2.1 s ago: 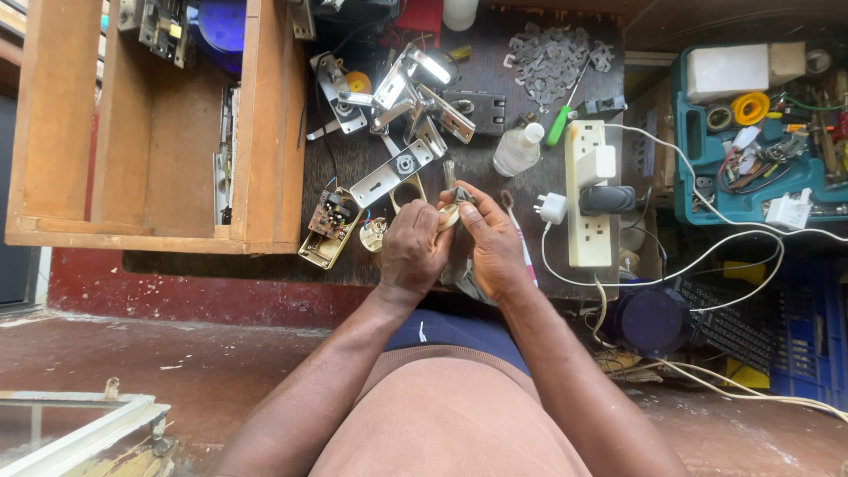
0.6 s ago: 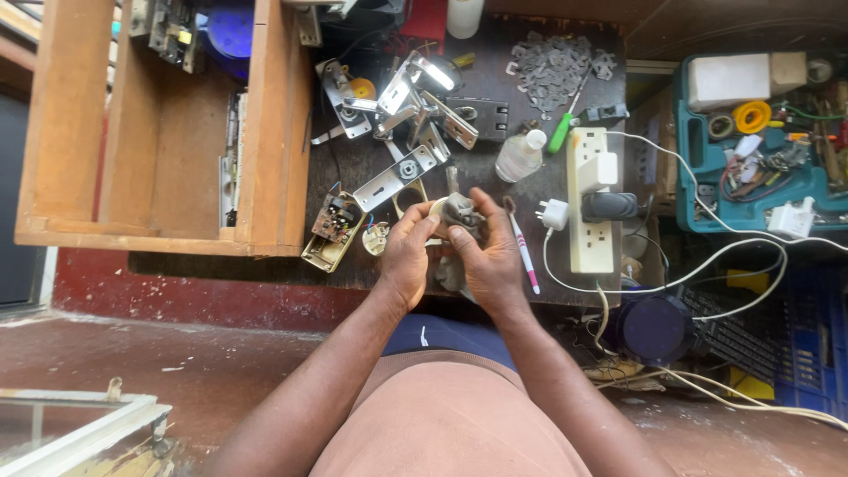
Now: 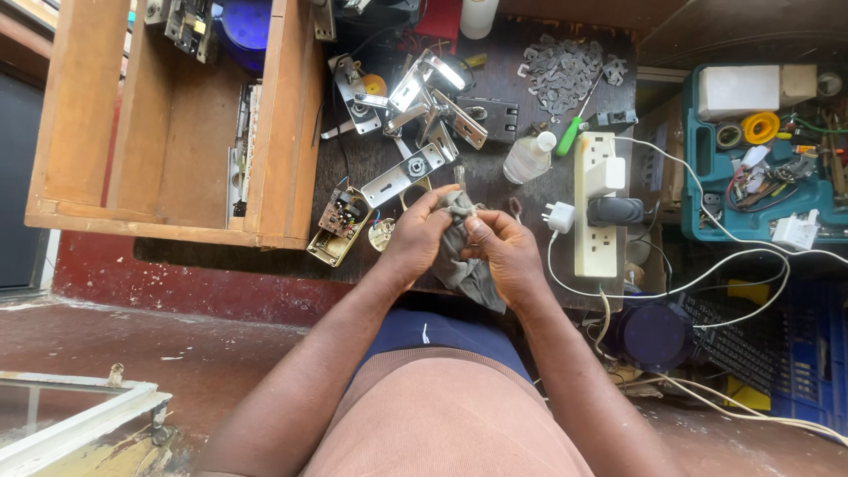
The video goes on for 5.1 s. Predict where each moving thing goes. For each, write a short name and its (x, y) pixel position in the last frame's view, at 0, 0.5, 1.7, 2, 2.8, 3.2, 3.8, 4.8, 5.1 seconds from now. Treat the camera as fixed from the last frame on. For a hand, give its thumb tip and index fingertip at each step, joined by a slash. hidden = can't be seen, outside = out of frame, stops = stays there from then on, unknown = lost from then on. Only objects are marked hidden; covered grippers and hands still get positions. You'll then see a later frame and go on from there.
round cream plastic housing: (469, 216) (457, 214) (482, 225) (465, 221) (458, 230) (455, 235) stops
grey cloth rag: (462, 252) (463, 245) (460, 244) (463, 252) (460, 255) (460, 272) (443, 275) (458, 278) (459, 281)
left hand: (449, 210)/(460, 190) (456, 205)/(452, 204) (459, 214)/(464, 204) (454, 218)/(459, 209) (442, 214)/(467, 230) (441, 215)/(454, 239) (438, 222)/(458, 218) (430, 220)/(463, 207) (430, 222)/(462, 212)
right hand: (474, 223)/(467, 219) (469, 228)/(464, 223) (487, 220)/(477, 198) (470, 228)/(471, 210) (443, 246)/(460, 215) (438, 269)/(465, 212) (442, 270)/(459, 221) (452, 243)/(465, 237) (453, 244)/(457, 231)

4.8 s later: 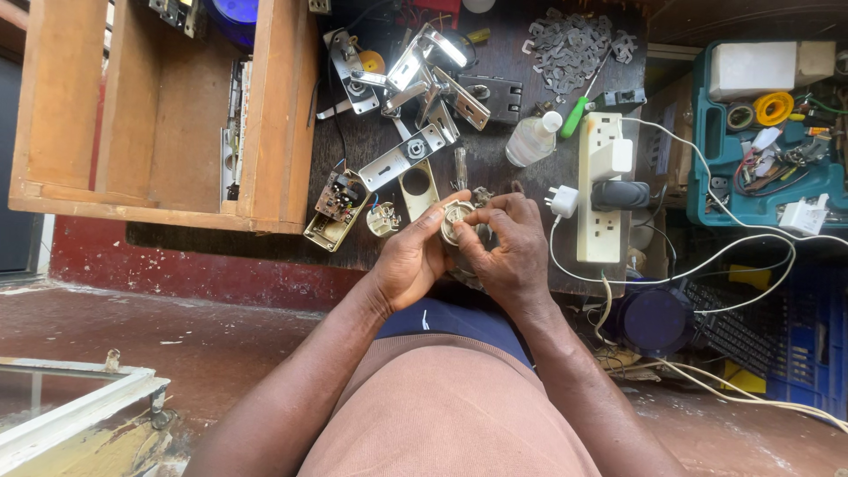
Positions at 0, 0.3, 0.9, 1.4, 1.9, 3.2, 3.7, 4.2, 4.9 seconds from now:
left hand: (435, 206)/(469, 193) (435, 208)/(468, 198) (432, 206)/(467, 193) (437, 206)/(455, 186) (446, 215)/(453, 196) (443, 213)/(454, 196) (443, 210)/(443, 190) (434, 209)/(452, 196) (429, 210)/(448, 205)
right hand: (458, 230)/(470, 224) (458, 231)/(463, 218) (452, 227)/(451, 210) (451, 241)/(477, 186) (467, 231)/(481, 193) (475, 224)/(482, 193) (449, 244)/(482, 190) (445, 244)/(473, 194) (435, 244)/(470, 203)

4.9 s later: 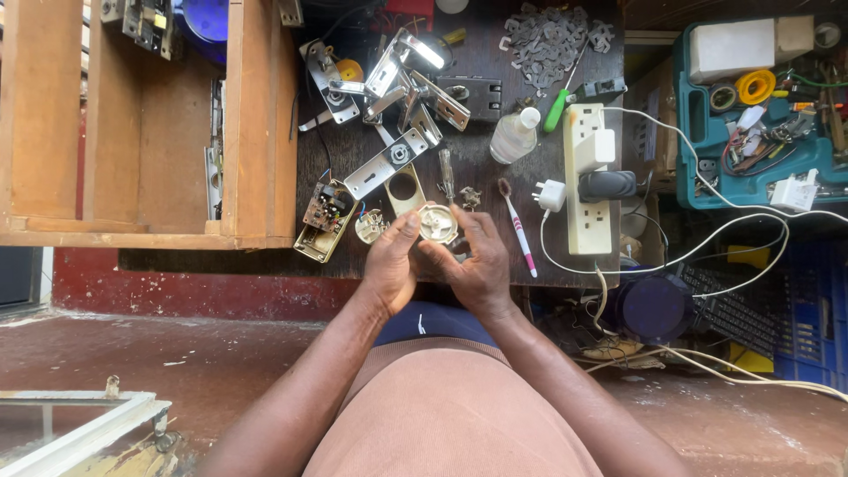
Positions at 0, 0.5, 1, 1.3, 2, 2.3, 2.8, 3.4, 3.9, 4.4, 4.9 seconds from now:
round cream plastic housing: (436, 224) (412, 231) (410, 229) (419, 231) (428, 237) (420, 230) (428, 239) (413, 223) (403, 216) (426, 227) (420, 223)
grey cloth rag: (436, 272) (436, 270) (436, 270) (436, 270) (436, 270) (436, 270) (436, 270) (436, 270) (453, 255) (449, 252) (409, 248)
small metal contact clip: (469, 197) (469, 197) (466, 192) (420, 231) (437, 235) (444, 236) (456, 239) (473, 219) (487, 202) stops
left hand: (412, 215)/(432, 208) (377, 205)/(429, 219) (374, 202)/(428, 222) (386, 201)/(430, 211) (401, 206)/(441, 224) (392, 205)/(422, 206) (406, 200)/(450, 222) (382, 191)/(428, 214) (357, 188)/(423, 206) (394, 193)/(442, 219) (385, 190)/(437, 211)
right hand: (418, 249)/(451, 205) (461, 217)/(458, 208) (472, 199)/(473, 199) (431, 235)/(434, 226) (437, 244)/(441, 241) (430, 227)/(433, 222) (467, 237)/(461, 238) (475, 212)/(474, 207) (477, 217)/(477, 214) (484, 219)/(487, 201) (443, 250)/(449, 211)

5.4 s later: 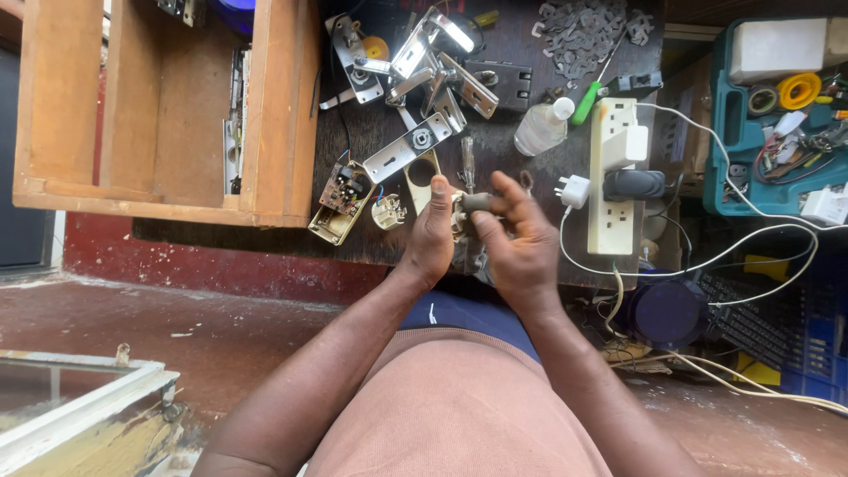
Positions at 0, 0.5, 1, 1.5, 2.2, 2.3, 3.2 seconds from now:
round cream plastic housing: (454, 212) (452, 207) (457, 197) (455, 187) (454, 192) (460, 191) (444, 190)
grey cloth rag: (480, 228) (491, 230) (493, 232) (502, 212) (517, 205) (524, 190) (508, 194)
left hand: (433, 188)/(469, 212) (426, 175)/(473, 202) (438, 168)/(474, 203) (440, 162)/(469, 188) (429, 168)/(469, 181) (436, 164)/(470, 188) (411, 170)/(451, 188)
right hand: (476, 218)/(491, 179) (488, 195)/(496, 160) (481, 191)/(479, 156) (461, 215)/(458, 185) (475, 217)/(480, 186) (463, 222)/(463, 194) (449, 227)/(446, 206)

